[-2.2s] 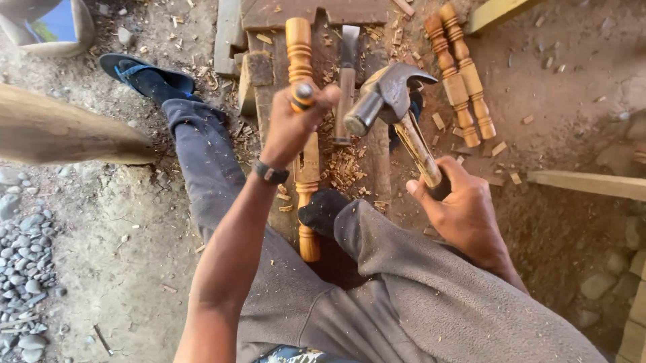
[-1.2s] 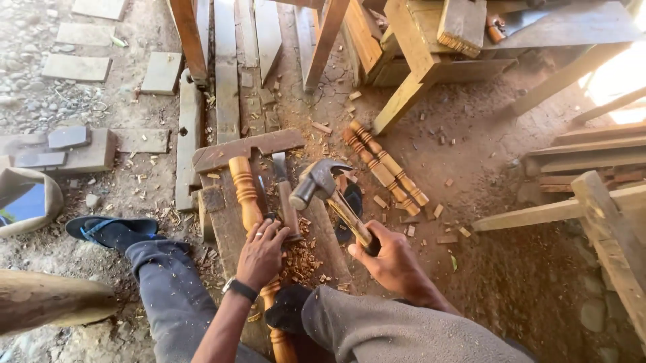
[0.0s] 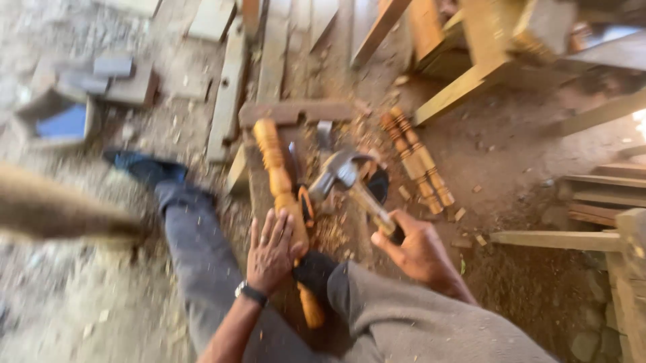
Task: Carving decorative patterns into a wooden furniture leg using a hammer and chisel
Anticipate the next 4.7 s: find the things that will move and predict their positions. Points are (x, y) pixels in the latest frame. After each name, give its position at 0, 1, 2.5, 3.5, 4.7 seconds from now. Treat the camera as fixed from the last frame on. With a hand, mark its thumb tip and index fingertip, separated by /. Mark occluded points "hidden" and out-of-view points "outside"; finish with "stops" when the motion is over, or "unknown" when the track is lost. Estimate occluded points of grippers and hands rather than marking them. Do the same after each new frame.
claw hammer with wooden handle: (363, 197) (387, 184) (404, 181) (407, 178) (399, 182)
wood-handled chisel: (325, 146) (325, 146) (294, 175) (300, 175) (319, 195)
turned wooden furniture leg: (289, 222) (284, 204) (282, 226) stops
left hand: (302, 244)/(292, 217) (296, 235)/(310, 221) (316, 180)/(311, 170) (316, 182)/(314, 172) (332, 208)/(332, 181)
right hand: (378, 239)/(386, 233) (389, 229)/(399, 227) (386, 231)/(397, 230) (389, 231)/(402, 230) (385, 233)/(396, 230)

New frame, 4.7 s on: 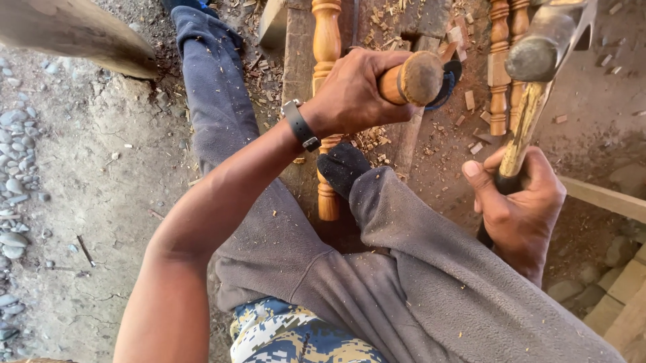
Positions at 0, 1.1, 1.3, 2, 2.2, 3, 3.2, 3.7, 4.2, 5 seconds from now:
claw hammer with wooden handle: (531, 106) (530, 104) (530, 104) (527, 105) (523, 102) (509, 109) (516, 107) (514, 111) (511, 110) (503, 109)
wood-handled chisel: (396, 86) (388, 56) (386, 54) (379, 71) (384, 80) (382, 109) (385, 123) (380, 112) (382, 59) (369, 99)
left hand: (410, 112)/(429, 71) (418, 85)/(412, 71) (418, 84)/(412, 70) (404, 97)/(407, 82) (406, 106)/(419, 82) (400, 133)/(423, 97) (401, 145)/(425, 110) (403, 132)/(420, 107) (407, 89)/(414, 59) (396, 117)/(409, 98)

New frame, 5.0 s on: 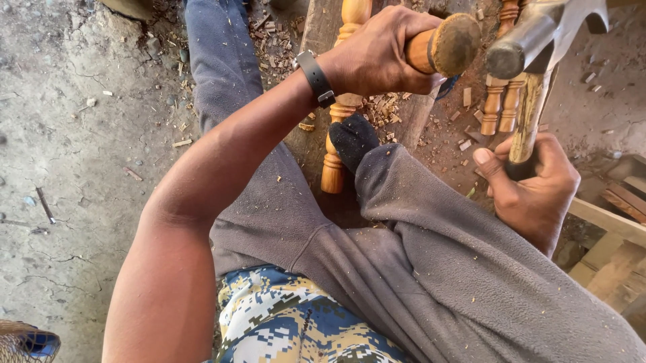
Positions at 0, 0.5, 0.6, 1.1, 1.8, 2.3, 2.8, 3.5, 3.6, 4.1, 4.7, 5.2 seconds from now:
claw hammer with wooden handle: (535, 91) (488, 79) (493, 73) (480, 71) (481, 83) (492, 88) (502, 98) (536, 133) (501, 102) (455, 83) (448, 101) (501, 93)
wood-handled chisel: (422, 52) (413, 50) (406, 46) (402, 49) (397, 52) (412, 13) (427, 44) (420, 68) (415, 58) (392, 45) (385, 148) (418, 33)
left hand: (434, 84)/(454, 63) (437, 87)/(440, 64) (426, 87)/(431, 66) (412, 91)/(418, 72) (412, 91)/(422, 68) (448, 42)/(434, 31) (452, 73)/(452, 60) (433, 97)/(436, 79) (432, 91)/(429, 73) (412, 90)/(403, 77) (396, 135)/(401, 119) (443, 57)/(430, 54)
right hand: (482, 154)/(505, 153) (509, 127)/(514, 139) (509, 124)/(527, 134) (519, 125)/(531, 134) (512, 129)/(528, 132) (465, 147)/(483, 157) (469, 149)/(489, 160) (501, 142)/(515, 155) (503, 139)/(516, 145) (490, 132)/(502, 131) (473, 137)/(487, 144) (475, 146)/(489, 157)

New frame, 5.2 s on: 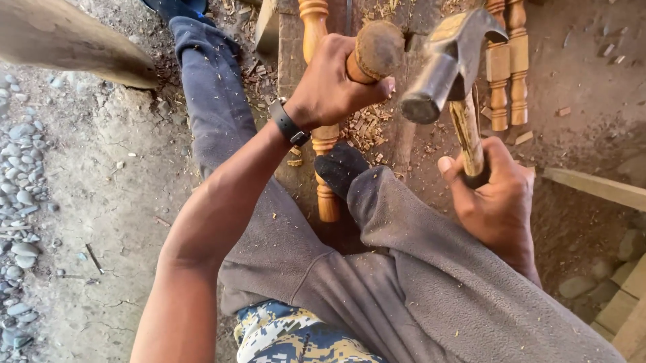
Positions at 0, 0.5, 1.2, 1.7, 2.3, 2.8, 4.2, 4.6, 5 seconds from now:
claw hammer with wooden handle: (462, 106) (455, 107) (454, 109) (457, 111) (440, 108) (421, 119) (458, 112) (461, 109) (484, 109)
wood-handled chisel: (360, 68) (360, 69) (364, 72) (362, 63) (357, 93) (352, 107) (291, 115) (296, 123) (299, 55)
left hand: (389, 86)/(379, 84) (388, 90)/(383, 82) (389, 91)/(376, 86) (388, 83)/(378, 80) (380, 117)/(368, 103) (371, 131)/(373, 113) (337, 109)/(311, 50) (345, 106)/(321, 53) (316, 74)/(301, 16)
right hand: (447, 161)/(462, 173) (444, 164)/(460, 172) (445, 165)/(460, 174) (445, 166)/(460, 173) (466, 146)/(465, 136) (477, 142)/(504, 136) (447, 155)/(464, 158) (446, 154)/(465, 158) (454, 155)/(471, 165)

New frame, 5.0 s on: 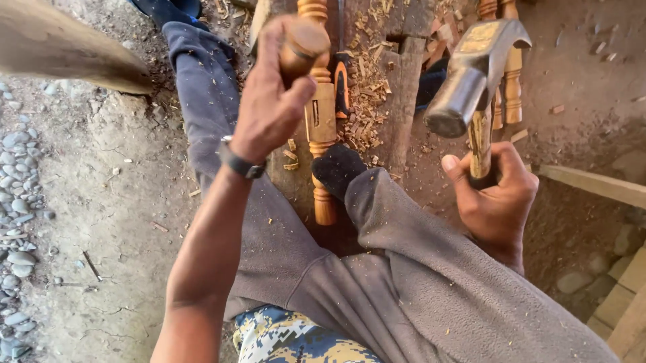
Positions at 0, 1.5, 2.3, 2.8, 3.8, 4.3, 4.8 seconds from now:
claw hammer with wooden handle: (480, 113) (457, 121) (380, 118) (396, 125) (413, 115) (410, 116) (390, 135)
wood-handled chisel: (293, 63) (289, 108) (279, 99) (284, 82) (294, 44) (295, 92) hidden
left hand: (310, 81)/(294, 23) (319, 98)/(305, 89) (339, 116)/(332, 89) (336, 118)/(331, 85) (325, 42)/(325, 40) (329, 96)/(286, 70) (342, 128)/(323, 105)
right hand: (452, 159)/(469, 170) (451, 159)/(475, 177) (453, 145)/(454, 145) (465, 147)/(469, 153) (433, 167)/(445, 167) (431, 167)/(442, 165) (454, 152)/(456, 152)

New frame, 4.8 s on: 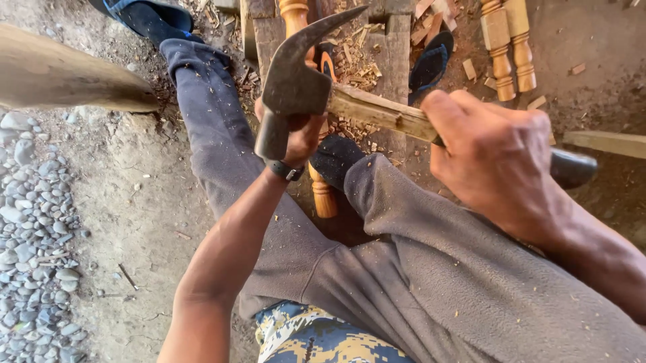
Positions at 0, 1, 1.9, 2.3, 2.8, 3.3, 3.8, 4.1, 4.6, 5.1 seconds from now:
claw hammer with wooden handle: (368, 109) (404, 133) (393, 97) (408, 84) (401, 92) (397, 93) (393, 101) (391, 101) (379, 98) (351, 110)
wood-handled chisel: hidden hidden (285, 4) (264, 38) (268, 120) (246, 87) (252, 76) (260, 80) (274, 103) (247, 83)
left hand: (327, 112)/(305, 91) (306, 99)/(317, 109) (312, 8)/(306, 2) (292, 30)/(290, 25) (299, 97)/(296, 96) (277, 79)/(269, 70) (282, 69)/(272, 60) (293, 74)/(281, 64) (308, 119)/(298, 88) (318, 120)/(309, 96)
right hand: (437, 117)/(438, 116) (449, 135)/(444, 127) (424, 134)/(437, 134) (431, 136)/(444, 129) (428, 137)/(439, 131) (428, 139)/(440, 132) (427, 142)/(438, 134) (427, 142)/(438, 133) (424, 139)/(435, 130) (417, 136)/(427, 136)

